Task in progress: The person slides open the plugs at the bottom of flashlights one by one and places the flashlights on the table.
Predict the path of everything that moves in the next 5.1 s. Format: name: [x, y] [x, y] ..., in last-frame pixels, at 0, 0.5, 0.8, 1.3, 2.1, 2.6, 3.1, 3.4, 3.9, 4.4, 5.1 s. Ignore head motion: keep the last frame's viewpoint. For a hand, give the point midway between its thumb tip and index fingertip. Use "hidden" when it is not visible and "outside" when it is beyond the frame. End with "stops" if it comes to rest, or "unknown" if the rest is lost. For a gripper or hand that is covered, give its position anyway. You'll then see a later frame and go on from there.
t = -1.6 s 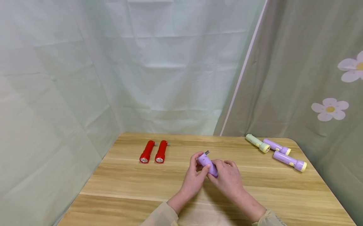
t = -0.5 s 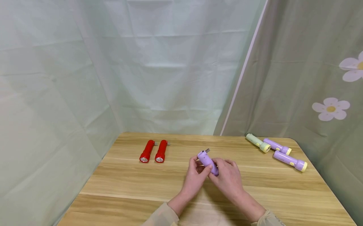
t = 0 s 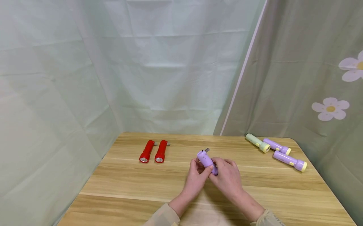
purple flashlight with yellow rim: [208, 163] [205, 162] [200, 161] [189, 158] [176, 157] [177, 151] [178, 152] [177, 153] [177, 151] [177, 152] hidden
left hand: [202, 163] [197, 160] [192, 158] [181, 156] [170, 154] [170, 148] [172, 150] [172, 151] [172, 150] [171, 150] [185, 148]
right hand: [203, 166] [201, 166] [206, 166] [221, 166] [240, 168] [241, 170] [240, 171] [239, 172] [238, 174] [238, 175] [246, 170]

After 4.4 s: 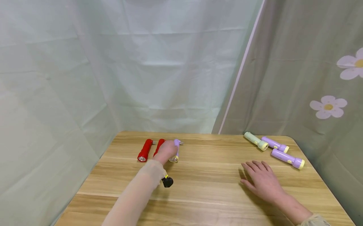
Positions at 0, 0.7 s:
left hand: [169, 149] [183, 147]
right hand: [236, 173] [244, 168]

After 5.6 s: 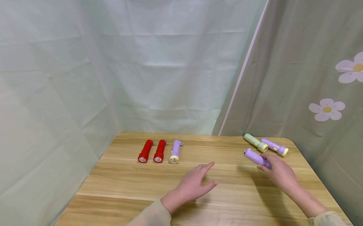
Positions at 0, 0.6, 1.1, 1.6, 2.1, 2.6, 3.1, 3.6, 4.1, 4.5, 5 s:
purple flashlight with yellow rim: [260, 160] [247, 160] [236, 162] [231, 162] [226, 161] [220, 159] [216, 158] [213, 158] [210, 159] stops
left hand: [210, 173] [210, 167] [208, 162] [208, 160] [206, 156] [208, 153] [206, 152] [203, 152] [199, 153] stops
right hand: [253, 163] [241, 162] [231, 164] [225, 164] [220, 165] [214, 164] [210, 163] [207, 162] [205, 163] stops

